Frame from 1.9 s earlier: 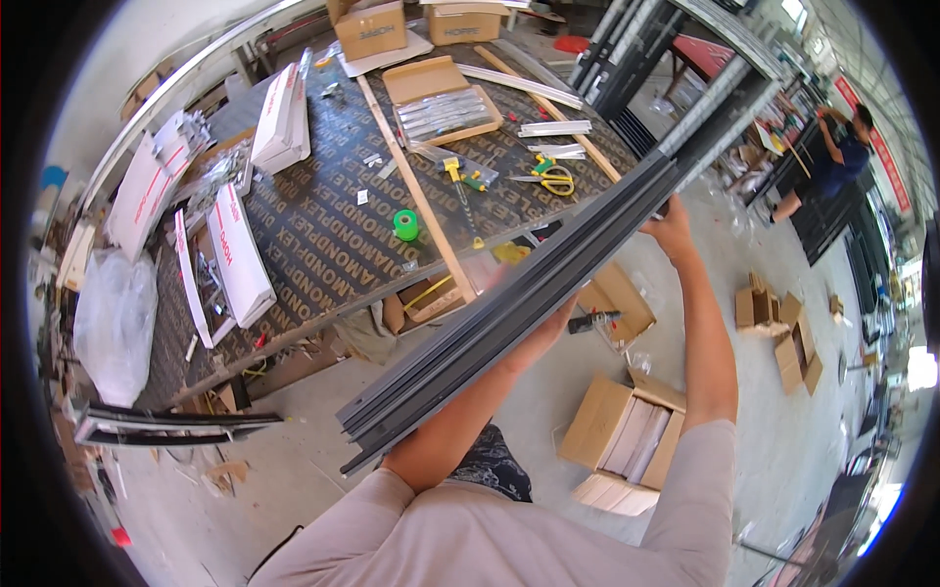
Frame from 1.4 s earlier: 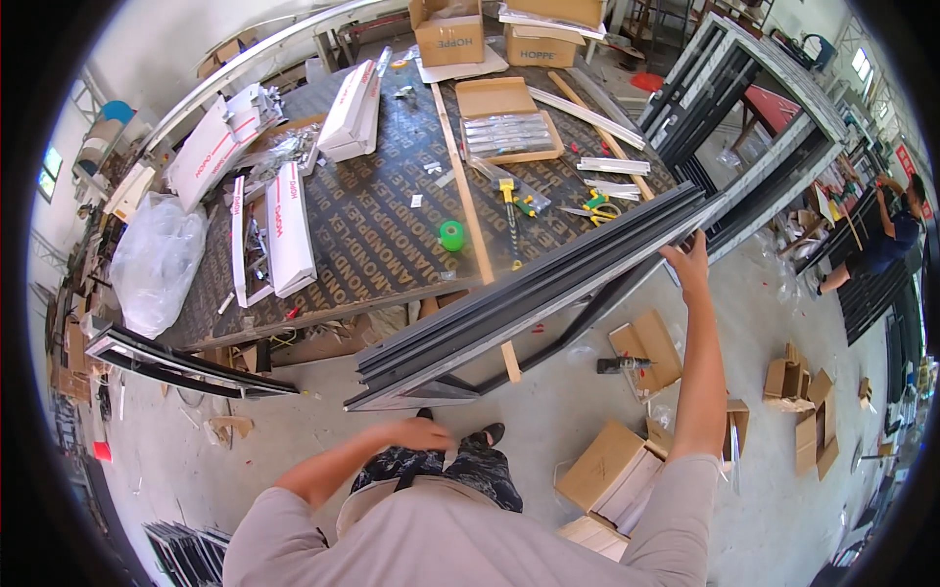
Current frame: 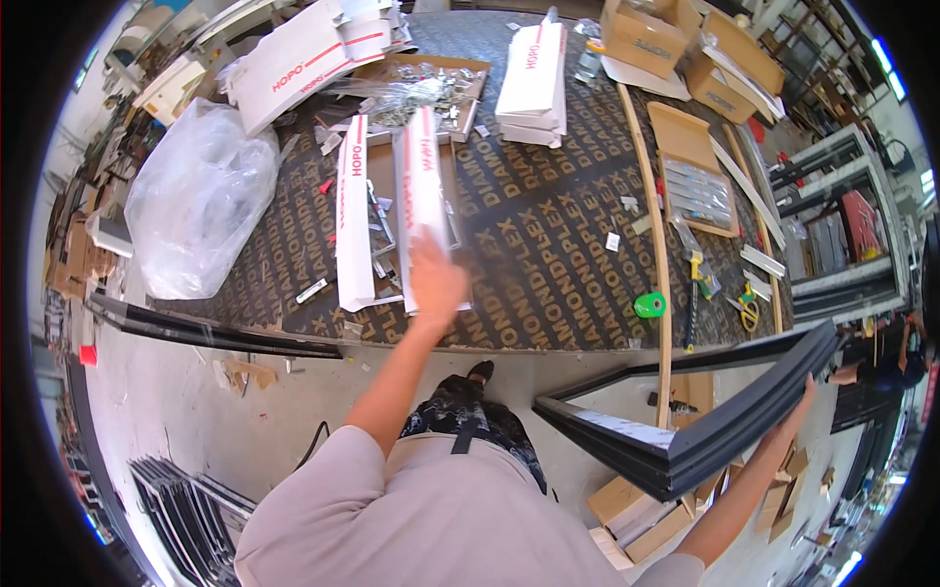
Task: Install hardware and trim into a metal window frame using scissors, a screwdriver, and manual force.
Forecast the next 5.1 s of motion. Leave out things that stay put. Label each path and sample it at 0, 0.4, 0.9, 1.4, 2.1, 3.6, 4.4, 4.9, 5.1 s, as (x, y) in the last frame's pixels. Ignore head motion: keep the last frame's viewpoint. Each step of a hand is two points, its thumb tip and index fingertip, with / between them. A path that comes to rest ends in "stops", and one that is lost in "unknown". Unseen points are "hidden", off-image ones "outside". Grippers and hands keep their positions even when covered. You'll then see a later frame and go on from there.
dark metal window frame: (705, 418) (702, 390) (703, 411) (713, 455) (712, 439) (743, 454) (703, 419) (692, 476) (693, 483)
white HOPO cardboard hardware box: (426, 213) (441, 239) (577, 265) (590, 225) (632, 218) stops
flat silver metal strip: hidden hidden hidden hidden hidden (767, 369) (715, 577) (600, 577) (602, 586)
left hand: (447, 266)/(427, 226) (395, 244)/(396, 223) (496, 222)/(514, 206) (553, 187)/(557, 158) (626, 246)/(632, 239) (776, 365)/(780, 361) (748, 497)/(749, 479) (749, 542)/(745, 511) (749, 546)/(745, 517)
right hand: (810, 378)/(794, 370) (807, 364)/(790, 353) (805, 373)/(786, 363) (807, 392)/(782, 382) (756, 450)/(744, 436) (742, 500)/(742, 480) (728, 585)/(734, 567) outside/(614, 575) outside/(612, 582)

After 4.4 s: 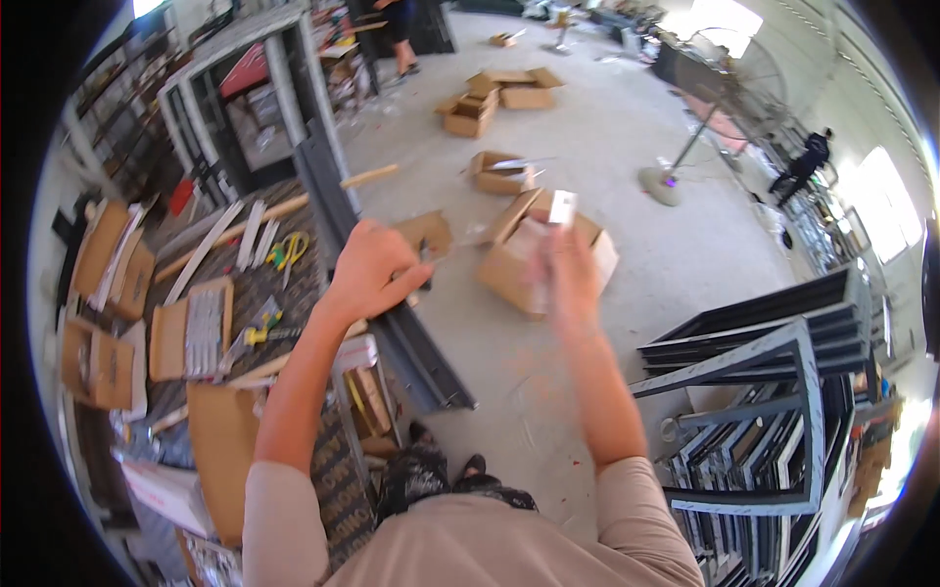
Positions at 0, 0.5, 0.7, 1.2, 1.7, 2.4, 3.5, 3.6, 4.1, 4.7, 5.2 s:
dark metal window frame: (385, 301) (453, 281) (463, 275) (452, 288) (448, 294) (449, 290) (350, 322) (357, 321) (352, 336) stops
flat silver metal strip: (558, 227) (532, 398) (558, 373) (526, 366) (509, 368) (496, 350) (390, 461) (404, 453) (408, 459) stops
folding metal hinge with red tip: hidden hidden hidden hidden hidden hidden hidden (299, 453) (292, 446) (263, 431) (263, 444)
left hand: (423, 264)/(406, 265) (496, 211)/(458, 234) (503, 207)/(467, 227) (490, 215)/(453, 239) (485, 220)/(452, 243) (484, 211)/(451, 234) (281, 373)/(277, 368) (278, 400)/(276, 396) (284, 411)/(277, 414) (250, 384)/(256, 388) (248, 386)/(287, 387)
right hand: (557, 226)/(532, 221) (562, 409)/(542, 422) (575, 380)/(562, 404) (558, 384)/(554, 413) (544, 380)/(541, 410) (561, 380)/(555, 395) (473, 440)/(474, 424) (480, 449)/(475, 435) (476, 471)/(473, 456) (513, 449)/(511, 440) (510, 422)/(501, 410)

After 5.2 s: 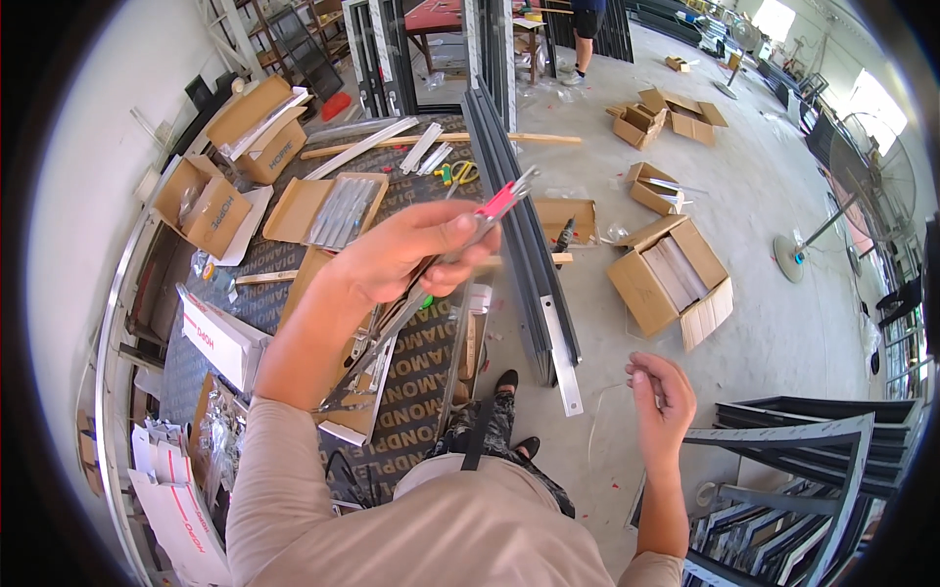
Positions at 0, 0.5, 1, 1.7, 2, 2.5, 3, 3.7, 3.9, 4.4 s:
folding metal hinge with red tip: (419, 293) (723, 248) (752, 391) (773, 349) (737, 315) (704, 325) (689, 322) (619, 311) (600, 316) (602, 313)
left hand: (472, 213)/(491, 242) (855, 172)/(836, 191) (811, 260)/(778, 255) (687, 400)/(713, 382) (718, 363)/(729, 353) (688, 355)/(748, 328) (684, 327)/(735, 301) (541, 353)/(563, 339) (547, 354)/(563, 341) (548, 379)/(563, 348)
right hand: (646, 373)/(642, 359) (694, 339)/(686, 268) (784, 360)/(761, 348) (790, 334)/(763, 323) (744, 324)/(719, 322) (720, 321)/(694, 314) (677, 366)/(683, 340) (583, 381)/(593, 363) (570, 381)/(576, 363) (563, 379)/(574, 363)

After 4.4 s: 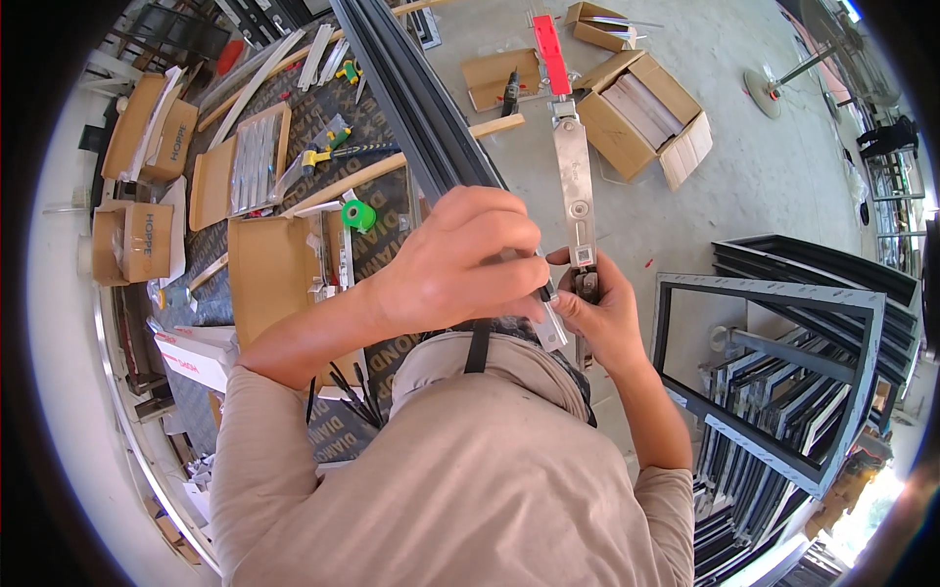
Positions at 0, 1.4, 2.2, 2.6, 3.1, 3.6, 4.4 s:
dark metal window frame: (433, 147) (568, 50) (623, 55) (645, 49) (678, 52) (664, 49) (657, 60)
flat silver metal strip: (532, 293) (616, 66) (663, 66) (685, 62) (704, 64) (694, 58) (678, 50)
folding metal hinge with red tip: (576, 198) (692, 157) (710, 164) (723, 153) (777, 230) (657, 123) (776, 175)
left hand: (524, 312)/(532, 276) (654, 188)/(678, 140) (681, 177)/(717, 172) (697, 164)/(727, 161) (713, 169)/(734, 166) (713, 171)/(740, 165) (729, 141)/(741, 140)
right hand: (544, 297)/(553, 267) (637, 205)/(647, 208) (664, 196)/(669, 204) (677, 186)/(681, 194) (708, 191)/(723, 195) (695, 194)/(718, 189) (735, 170)/(728, 172)

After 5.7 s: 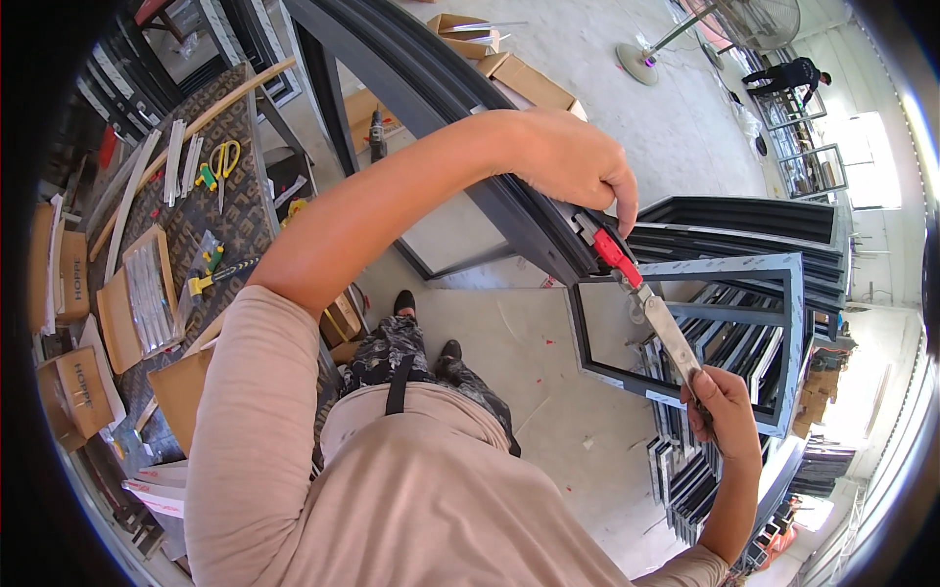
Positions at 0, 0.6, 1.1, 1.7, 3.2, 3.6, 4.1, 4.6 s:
dark metal window frame: (441, 125) (451, 126) (467, 166) (467, 161) (455, 178) (473, 188) (474, 197) (473, 197)
folding metal hinge with red tip: (664, 326) (669, 323) (673, 334) (655, 338) (605, 285) (616, 280) (610, 261) (598, 253)
left hand: (595, 201)/(608, 227) (598, 198)/(613, 222) (602, 196)/(612, 219) (595, 200)/(608, 220) (601, 246)/(605, 241) (617, 234)/(618, 230) stops
right hand: (702, 369)/(688, 404) (703, 359)/(692, 397) (710, 370)/(698, 405) (689, 388)/(672, 418) (624, 299)/(616, 347) (658, 329)/(649, 354) (639, 293)/(632, 320) (622, 265)/(614, 298)

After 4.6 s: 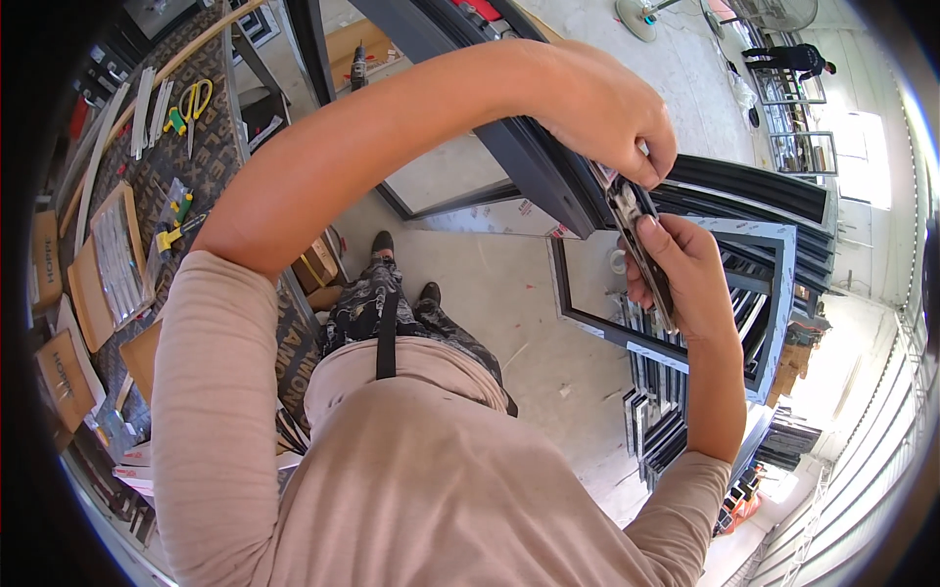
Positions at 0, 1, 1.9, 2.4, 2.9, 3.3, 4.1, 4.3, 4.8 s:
dark metal window frame: (485, 125) (480, 111) (470, 58) (460, 41) (451, 44) (441, 46) (464, 45) (464, 47) (474, 49)
folding metal hinge with red tip: (617, 198) (607, 194) (550, 185) (527, 105) (469, 22) (460, 15) (480, 20) (479, 14) (483, 22)
left hand: (643, 180)/(638, 176) (644, 177)/(636, 176) (588, 198)/(599, 176) (594, 188)/(594, 167) (571, 193)/(598, 184) (547, 183)/(577, 176) (583, 195)/(590, 177) (590, 195)/(597, 176) (585, 205)/(591, 182)
right hand: (644, 213)/(630, 247) (641, 283)/(664, 244) (594, 253)/(618, 222) (573, 190)/(608, 176) (598, 239)/(628, 239) (589, 242)/(621, 242) (599, 225)/(627, 229) (593, 222)/(623, 213) (586, 231)/(612, 236)

